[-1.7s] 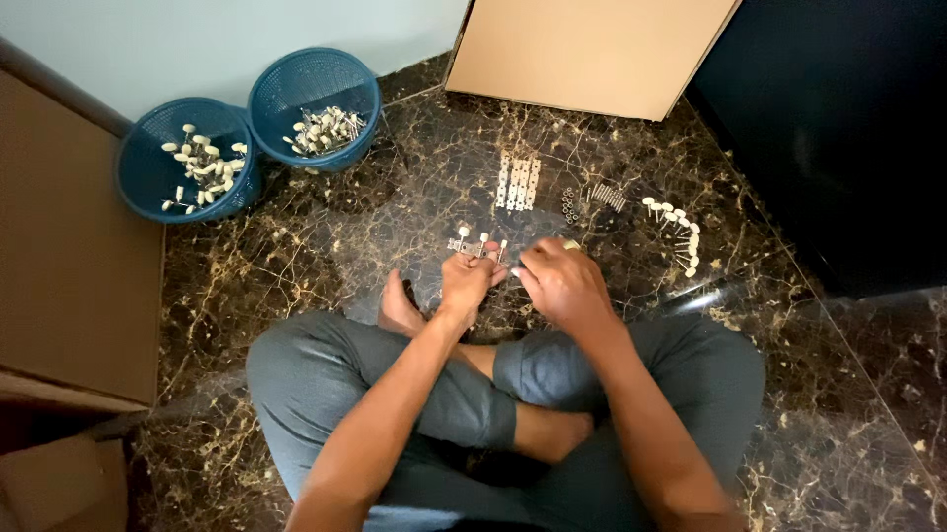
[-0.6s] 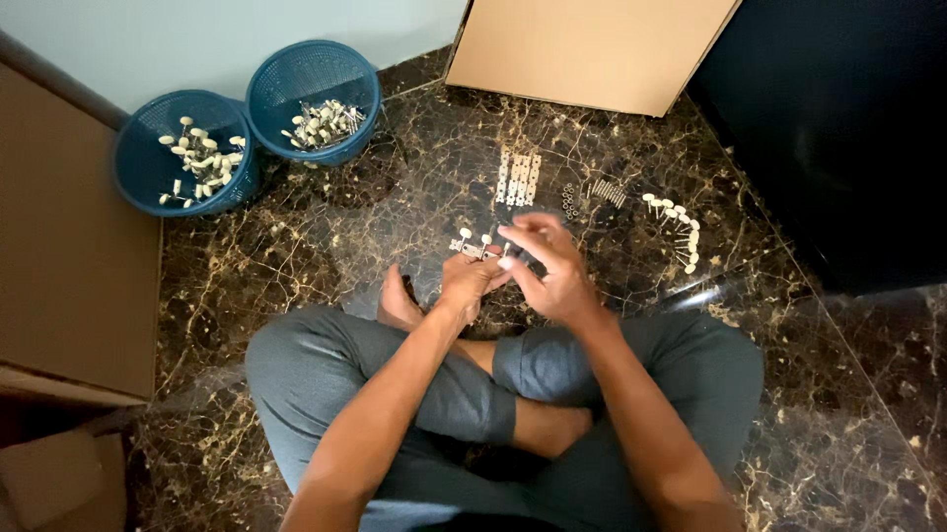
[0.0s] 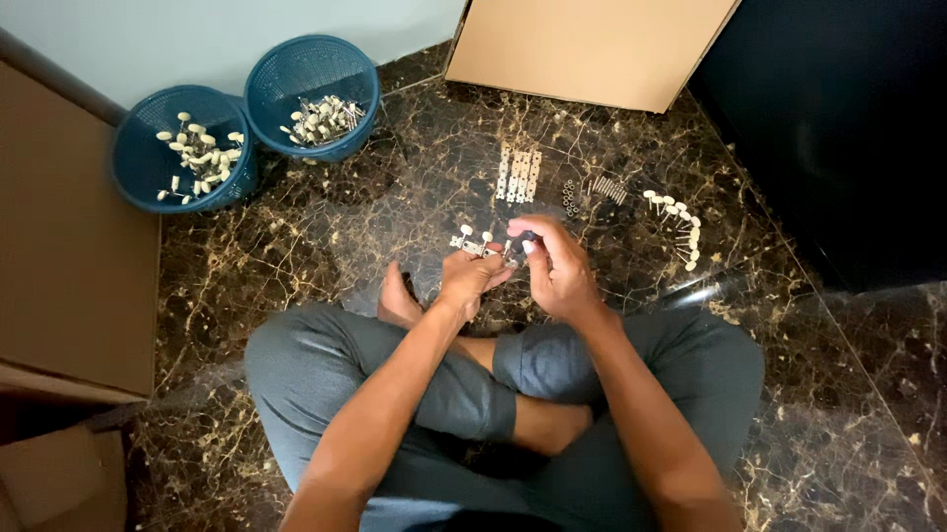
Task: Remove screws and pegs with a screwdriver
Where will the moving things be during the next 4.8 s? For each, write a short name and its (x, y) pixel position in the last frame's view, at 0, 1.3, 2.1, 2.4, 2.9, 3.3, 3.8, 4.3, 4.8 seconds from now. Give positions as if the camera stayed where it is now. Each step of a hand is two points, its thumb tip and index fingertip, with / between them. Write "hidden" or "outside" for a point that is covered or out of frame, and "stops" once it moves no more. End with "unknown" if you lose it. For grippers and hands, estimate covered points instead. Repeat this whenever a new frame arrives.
dark-handled screwdriver: (521, 244) (579, 271) (637, 263) (635, 266) (596, 255) (557, 244) (549, 247) (671, 164) (640, 187)
white-knobbed tuning peg: (507, 247) (505, 239) (501, 237) (502, 237) (503, 237) (507, 228) stops
white-knobbed tuning peg: (487, 238) (483, 233) (479, 231) (480, 231) (481, 230) (484, 223) stops
left hand: (505, 261)/(500, 248) (499, 248)/(500, 240) (495, 248)/(495, 240) (494, 248)/(494, 240) (495, 243)/(498, 237) (500, 242)/(504, 231) (499, 239)/(505, 223) (494, 236)/(499, 221) (497, 239)/(503, 227)
right hand: (529, 239)/(512, 223) (511, 256)/(515, 265) (582, 221)/(584, 222) (579, 224)/(583, 223) (577, 215)/(587, 214) (536, 239)/(528, 229) (522, 246)/(520, 242) (635, 165)/(635, 154) (639, 195)/(648, 205)

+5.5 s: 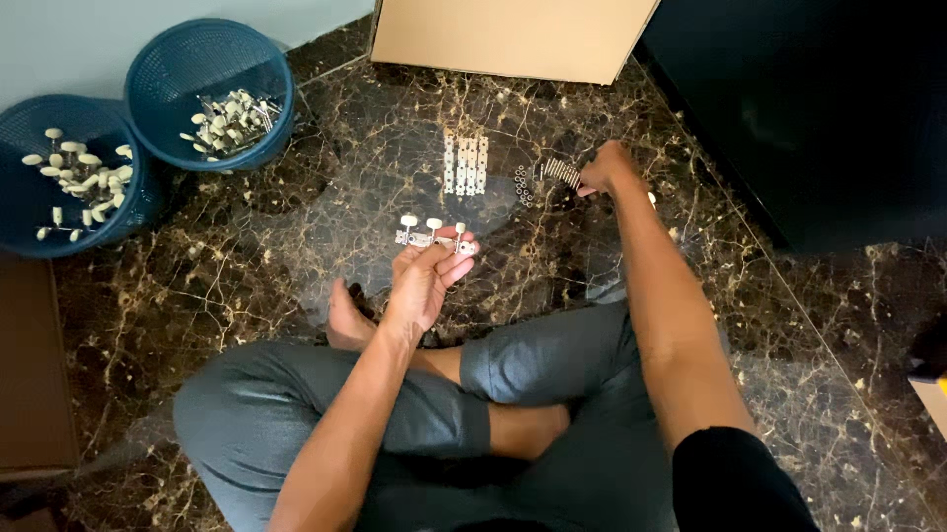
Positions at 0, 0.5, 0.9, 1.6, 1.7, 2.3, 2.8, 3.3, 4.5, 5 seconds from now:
metal guitar tuner plate: (436, 242) (436, 242) (451, 243) (463, 270) (463, 268) (459, 268) (447, 255) (464, 267) (473, 271) (469, 263)
dark-handled screwdriver: hidden hidden hidden (525, 275) (520, 275) (511, 272) (621, 206) (701, 216) (680, 215) (713, 193)
white-knobbed tuning peg: (460, 231) (460, 231) (476, 233) (487, 280) (486, 280) (482, 284) (575, 214) (671, 224) (656, 224) hidden
white-knobbed tuning peg: (434, 226) (435, 226) (451, 225) (473, 256) (472, 254) (471, 258) (456, 243) (476, 255) (485, 262) (480, 252)
left hand: (454, 245)/(457, 229) (454, 246)/(457, 230) (465, 249)/(471, 230) (479, 280)/(484, 269) (475, 281)/(482, 270) (470, 282)/(481, 268) (464, 267)/(472, 257) (478, 278)/(486, 267) (489, 282)/(494, 274) (481, 273)/(490, 264)
right hand: (584, 175)/(591, 170) (587, 172)/(599, 161) (543, 175)/(532, 166) (481, 281)/(479, 278) (481, 281)/(479, 282) (479, 281)/(482, 292) (582, 214)/(576, 205) (671, 225)/(671, 221) (654, 222)/(659, 224) (698, 204)/(694, 196)

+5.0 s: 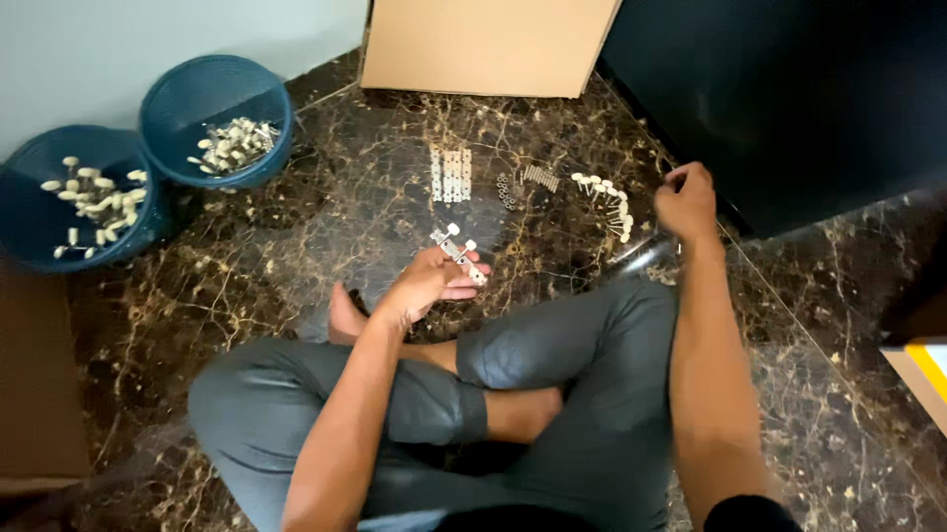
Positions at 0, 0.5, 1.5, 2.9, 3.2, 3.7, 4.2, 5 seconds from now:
metal guitar tuner plate: (459, 257) (419, 234) (413, 232) (418, 244) (422, 244) (427, 243) stops
dark-handled screwdriver: (676, 183) (528, 181) (465, 227) (452, 246) (463, 242) (463, 234) (463, 241) (458, 243)
white-knobbed tuning peg: (469, 247) (424, 218) (414, 216) (421, 231) (427, 232) stops
left hand: (470, 265)/(479, 257) (439, 238)/(439, 223) (430, 231)/(428, 215) (422, 254)/(426, 259) (433, 254)/(434, 251) stops
right hand: (664, 194)/(661, 188) (496, 183)/(502, 181) (455, 228)/(467, 219) (460, 253)/(465, 247) (457, 246)/(472, 237) (467, 240)/(465, 232) (461, 254)/(464, 234) (460, 252)/(455, 244)

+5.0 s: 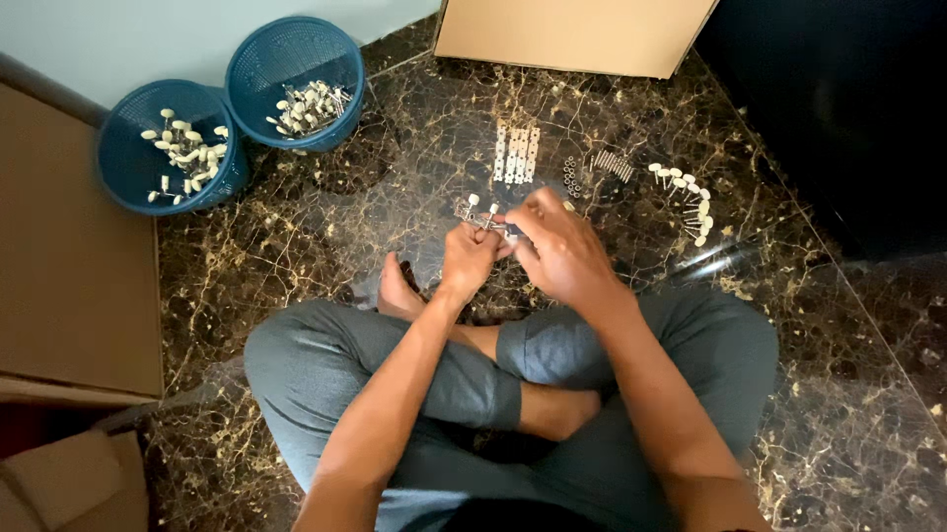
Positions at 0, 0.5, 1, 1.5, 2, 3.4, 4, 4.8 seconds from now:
dark-handled screwdriver: (516, 229) (514, 232) (517, 233) (518, 227) (515, 228) (513, 225) (525, 200) (509, 223)
left hand: (491, 236)/(496, 229) (492, 237)/(497, 229) (493, 240)/(497, 231) (494, 240)/(497, 231) (493, 240)/(497, 231) (498, 241)/(501, 229) (507, 223)/(508, 215) (484, 217)/(507, 219)
right hand: (517, 239)/(512, 229) (519, 236)/(515, 233) (516, 237)/(515, 227) (518, 234)/(522, 220) (514, 235)/(525, 223) (530, 231)/(524, 245) (535, 221)/(534, 207) (502, 229)/(501, 216)

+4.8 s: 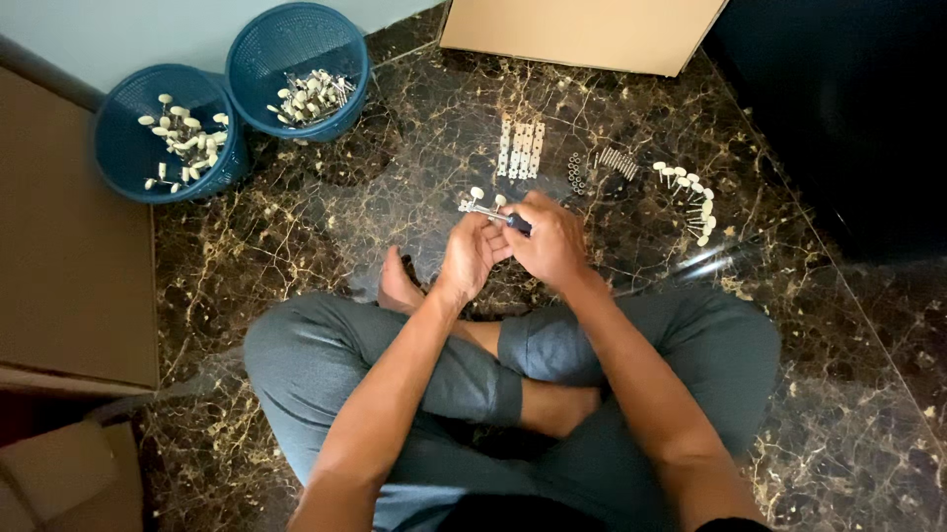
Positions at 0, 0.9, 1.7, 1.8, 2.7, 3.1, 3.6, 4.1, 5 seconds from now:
metal guitar tuner plate: (485, 214) (486, 213) (484, 213) (483, 213) (487, 213) (488, 215) (488, 216) (505, 217) (516, 229)
dark-handled screwdriver: (512, 220) (498, 229) (510, 222) (514, 220) (603, 182) (598, 186) (597, 184) (567, 193) (567, 208)
white-knobbed tuning peg: (500, 201) (498, 201) (497, 200) (495, 200) (488, 197) (488, 199) (490, 200) (508, 199) (519, 210)
left hand: (486, 213)/(509, 215) (478, 203)/(506, 217) (480, 207)/(507, 214) (477, 203)/(506, 211) (465, 200)/(505, 204) (464, 201)/(505, 206) (467, 202)/(506, 207) (489, 199)/(525, 210) (509, 213)/(539, 224)
right hand: (505, 226)/(504, 213) (509, 234)/(503, 217) (508, 226)/(503, 212) (511, 222)/(505, 209) (595, 193)/(600, 197) (592, 196)/(599, 201) (593, 194)/(595, 190) (546, 202)/(540, 199) (538, 225)/(544, 226)

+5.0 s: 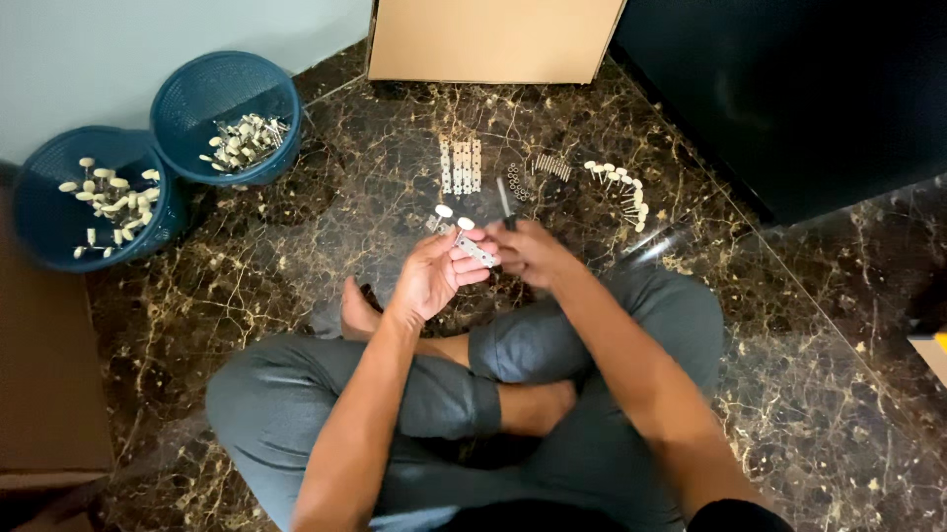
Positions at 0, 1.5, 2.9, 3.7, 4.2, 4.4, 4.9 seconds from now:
metal guitar tuner plate: (465, 242) (457, 243) (464, 252) (450, 246) (445, 244) (449, 245) (453, 249)
dark-handled screwdriver: (509, 216) (584, 160) (489, 217) (487, 219) (560, 158) (638, 136) (657, 168)
white-knobbed tuning peg: (465, 225) (460, 227) (467, 236) (473, 237) (526, 183) (610, 158) (638, 183)
right hand: (485, 236)/(491, 236) (581, 171)/(580, 175) (468, 246)/(464, 243) (472, 240)/(482, 252) (532, 182)/(534, 179) (615, 162)/(620, 157) (637, 180)/(640, 175)

